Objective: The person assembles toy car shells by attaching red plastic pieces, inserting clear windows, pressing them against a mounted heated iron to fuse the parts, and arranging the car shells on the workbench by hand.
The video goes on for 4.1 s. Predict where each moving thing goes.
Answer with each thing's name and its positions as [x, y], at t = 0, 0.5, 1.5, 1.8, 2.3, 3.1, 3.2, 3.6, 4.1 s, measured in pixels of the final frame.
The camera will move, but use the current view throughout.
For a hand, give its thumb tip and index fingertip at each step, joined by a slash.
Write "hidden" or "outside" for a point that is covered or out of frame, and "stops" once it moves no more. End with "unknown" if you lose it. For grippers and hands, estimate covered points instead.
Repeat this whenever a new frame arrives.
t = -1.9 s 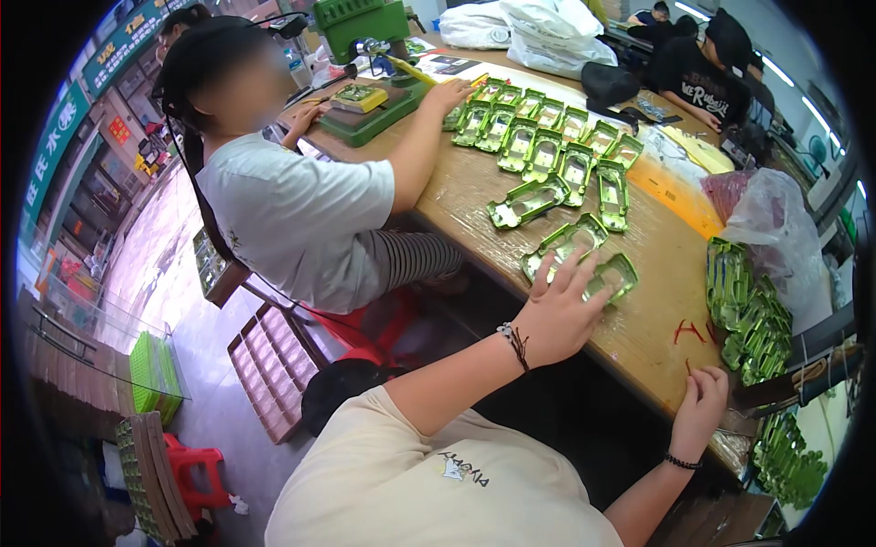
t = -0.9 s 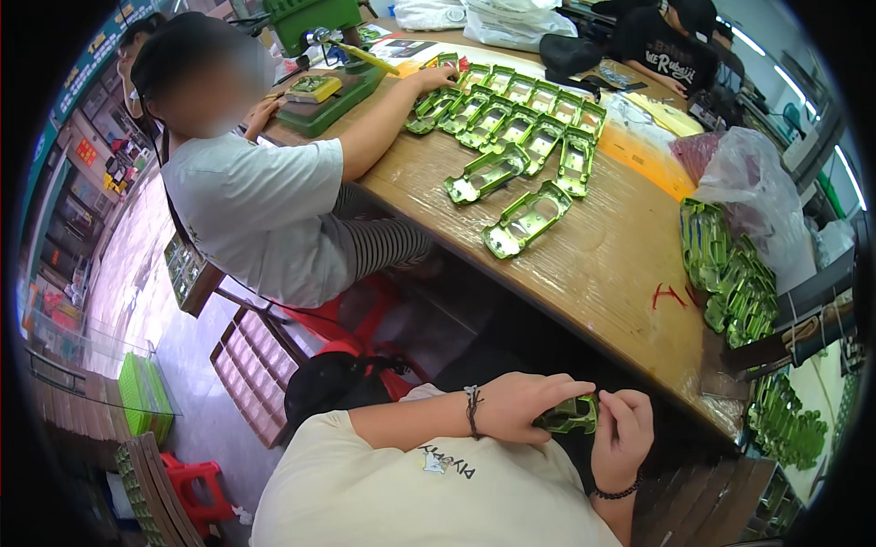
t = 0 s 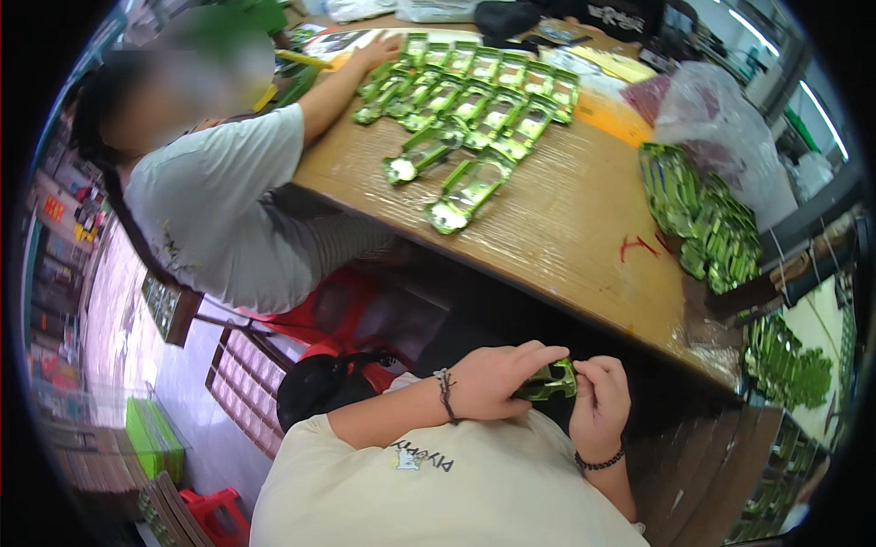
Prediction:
green toy car shell: [549, 382] [571, 380] [588, 400] [590, 393] [585, 388] [578, 389] [578, 389] [576, 389] [565, 377]
thin red plastic piece: hidden [611, 361] [619, 377] [623, 369] hidden hidden hidden hidden hidden
left hand: [525, 405]/[563, 352] [537, 394]/[593, 357] [558, 428]/[604, 358] [566, 425]/[612, 359] [565, 425]/[611, 358] [558, 425]/[600, 361] [558, 424]/[599, 360] [554, 426]/[592, 363] [562, 418]/[584, 344]
right hand: [583, 377]/[581, 368] [615, 374]/[616, 359] [626, 394]/[633, 391] [630, 381]/[633, 382] [625, 379]/[626, 376] [620, 400]/[621, 390] [620, 399]/[621, 389] [620, 396]/[617, 388] [557, 407]/[597, 349]

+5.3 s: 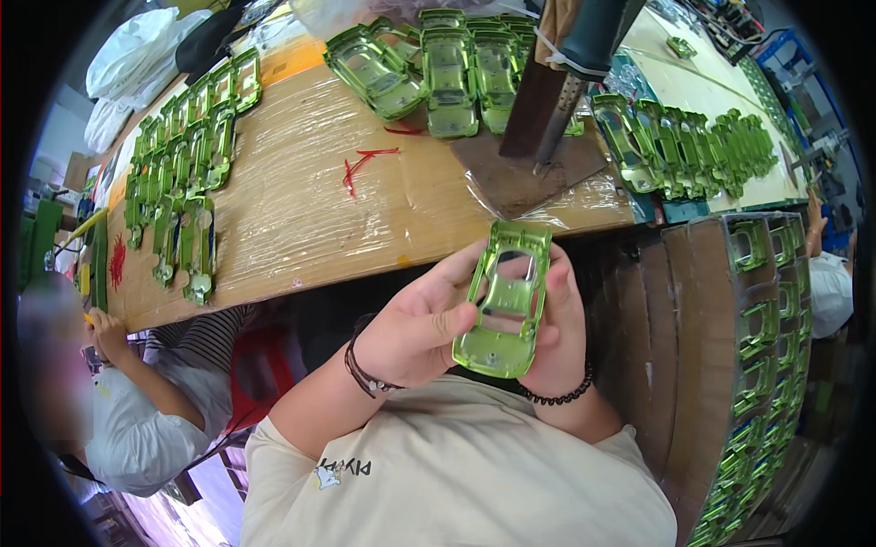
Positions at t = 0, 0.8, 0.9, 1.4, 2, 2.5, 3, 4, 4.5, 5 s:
green toy car shell: [504, 297] [559, 241] [562, 237] [535, 232] [540, 244] [541, 260] [614, 264] [602, 151] [617, 134] [627, 157]
left hand: [473, 312]/[504, 240] [540, 210]/[553, 178] [536, 188]/[554, 187] [494, 186]/[516, 190] [491, 191]/[499, 186] [515, 235]/[491, 208] [538, 418]/[601, 315] unknown
right hand: [562, 271]/[524, 242] [614, 210]/[569, 196] [621, 211]/[578, 198] [577, 199]/[537, 176] [589, 210]/[529, 184] [591, 235]/[539, 204] [622, 260]/[638, 216] [619, 162]/[626, 145] [623, 139]/[642, 134] [640, 217]/[673, 188]

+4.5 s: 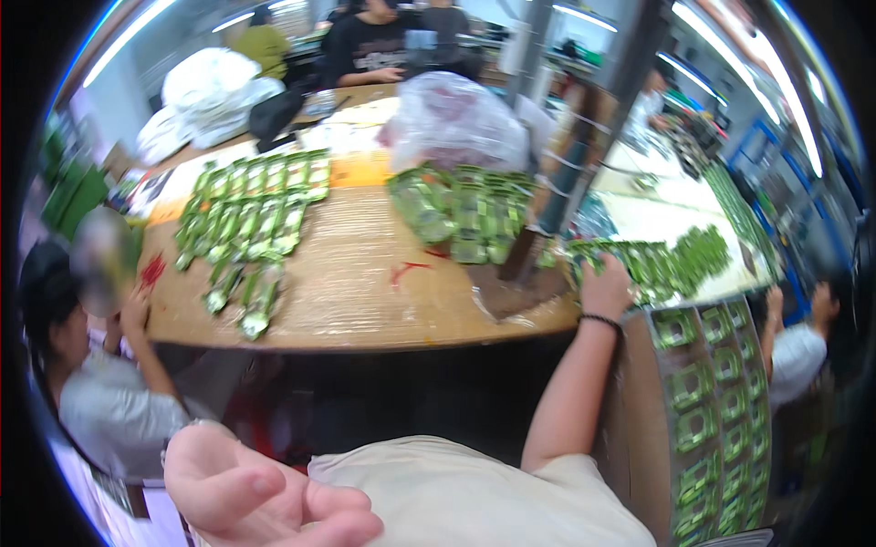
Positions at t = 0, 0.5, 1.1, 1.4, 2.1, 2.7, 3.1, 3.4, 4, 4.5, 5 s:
green toy car shell: [261, 299] [261, 299] [261, 299] [277, 277] [355, 287] [374, 283] [405, 398] [429, 401] [423, 401] [428, 407] [419, 410]
green toy car shell: [224, 283] [224, 283] [224, 283] [235, 281] [308, 273] [302, 278] stops
thin red plastic piece: hidden hidden hidden hidden [429, 245] [424, 246] [438, 311] [451, 363] hidden hidden hidden
left hand: [336, 505]/outside outside/[142, 465] [288, 321]/[253, 266] [276, 311]/[250, 282] [358, 324]/[328, 288] [386, 312]/[360, 268] [420, 430]/[399, 360] [433, 440]/[422, 379] [434, 431]/[424, 376] [439, 442]/[432, 386] [437, 439]/[427, 385]
right hand: [590, 266]/[605, 261] [585, 314]/[608, 295] [404, 287]/[411, 275] [412, 272]/[412, 268] [426, 245]/[427, 239] [430, 248]/[424, 239] [451, 323]/[445, 310] [469, 356]/[460, 344] [470, 376]/[465, 359] [472, 389]/[469, 374] [446, 393]/[446, 380]

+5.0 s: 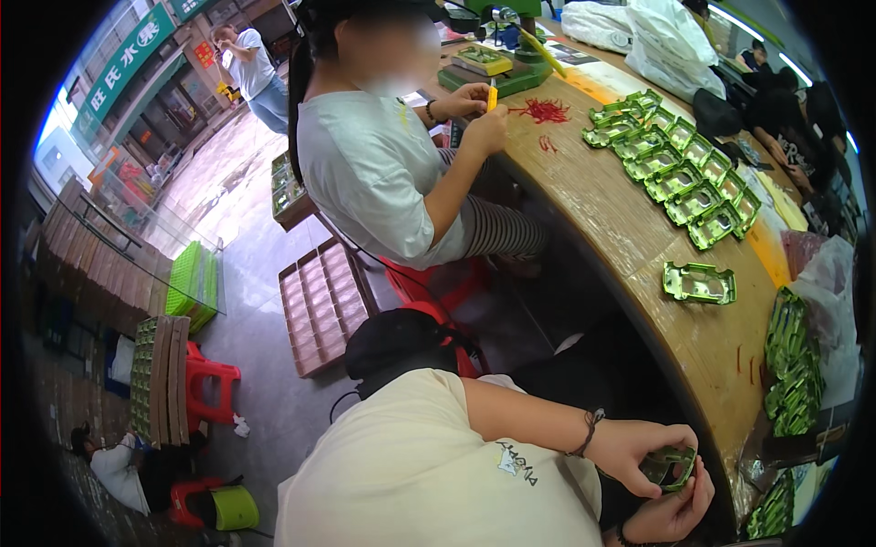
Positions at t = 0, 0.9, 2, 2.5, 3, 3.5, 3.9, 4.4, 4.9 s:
green toy car shell: [667, 468] [661, 461] [649, 460] [643, 463] [642, 461] [639, 459] [647, 444] stops
left hand: [650, 498]/[691, 459] [654, 490]/[691, 453] [643, 490]/[673, 460] [625, 476]/[659, 451] [625, 469]/[665, 447] [622, 468]/[660, 447] [640, 471]/[668, 435] [636, 472]/[663, 440] [660, 460]/[665, 437]
right hand: [698, 481]/[705, 472] [688, 488]/[694, 470] [677, 480]/[678, 477] [670, 455]/[667, 465] [671, 453]/[667, 457] [670, 454]/[663, 455] [673, 459]/[668, 446] [665, 463]/[665, 450] [606, 464]/[675, 434]

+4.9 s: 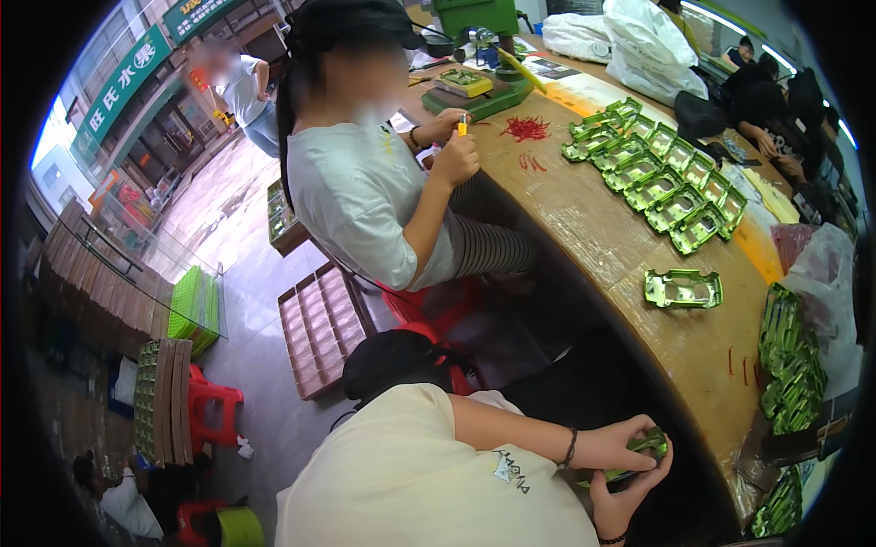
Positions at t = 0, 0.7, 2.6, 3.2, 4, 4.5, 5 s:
green toy car shell: [635, 455] [684, 510] [751, 500] [750, 492] [752, 492] [752, 492] [731, 524]
left hand: [652, 467]/[658, 444] [673, 505]/[705, 478] [756, 484]/[760, 465] [756, 481]/[759, 446] [758, 477]/[758, 443] [760, 477]/[759, 442] [700, 485]/[716, 480]
right hand: [598, 474]/[668, 441] [680, 546]/[688, 498] [769, 519]/[760, 480] [765, 512]/[756, 465] [768, 512]/[759, 463] [766, 513]/[759, 463] [738, 542]/[750, 512]

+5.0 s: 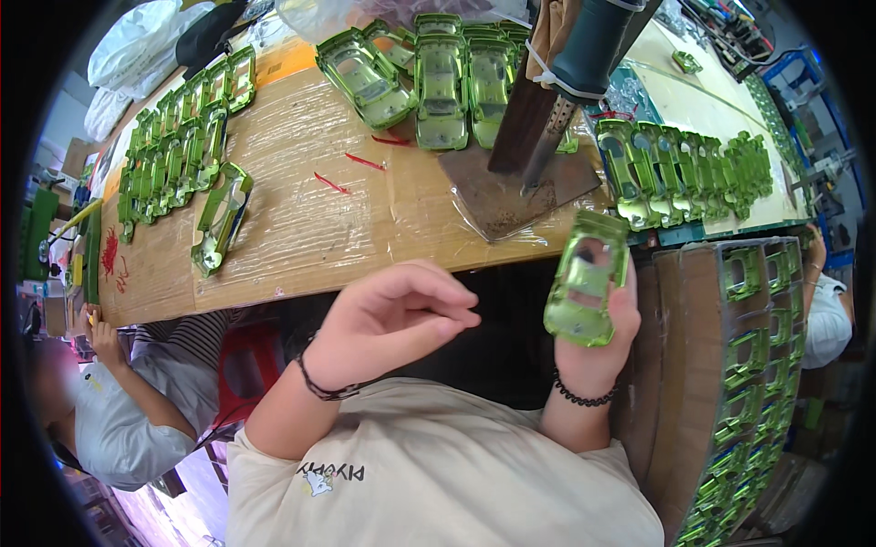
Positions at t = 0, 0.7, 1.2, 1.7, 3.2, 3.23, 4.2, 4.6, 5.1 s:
green toy car shell: [586, 278] [589, 181] [612, 163] [617, 148] hidden hidden hidden hidden hidden
green toy car shell: [222, 217] [222, 217] [210, 221] [195, 225] [319, 383] [318, 384] [323, 377] [319, 374] [317, 368]
thin red plastic piece: [331, 183] [331, 183] [331, 183] [331, 183] [258, 390] [260, 387] [279, 378] [280, 372] [278, 366]
left hand: [444, 328]/[459, 300] [209, 240]/[197, 228] unknown
right hand: [623, 292]/[603, 231] [606, 192]/[609, 157] [623, 178]/[633, 160] [638, 153]/[656, 142] [336, 379]/[297, 372] [339, 376]/[300, 370] [354, 364]/[312, 361] stops

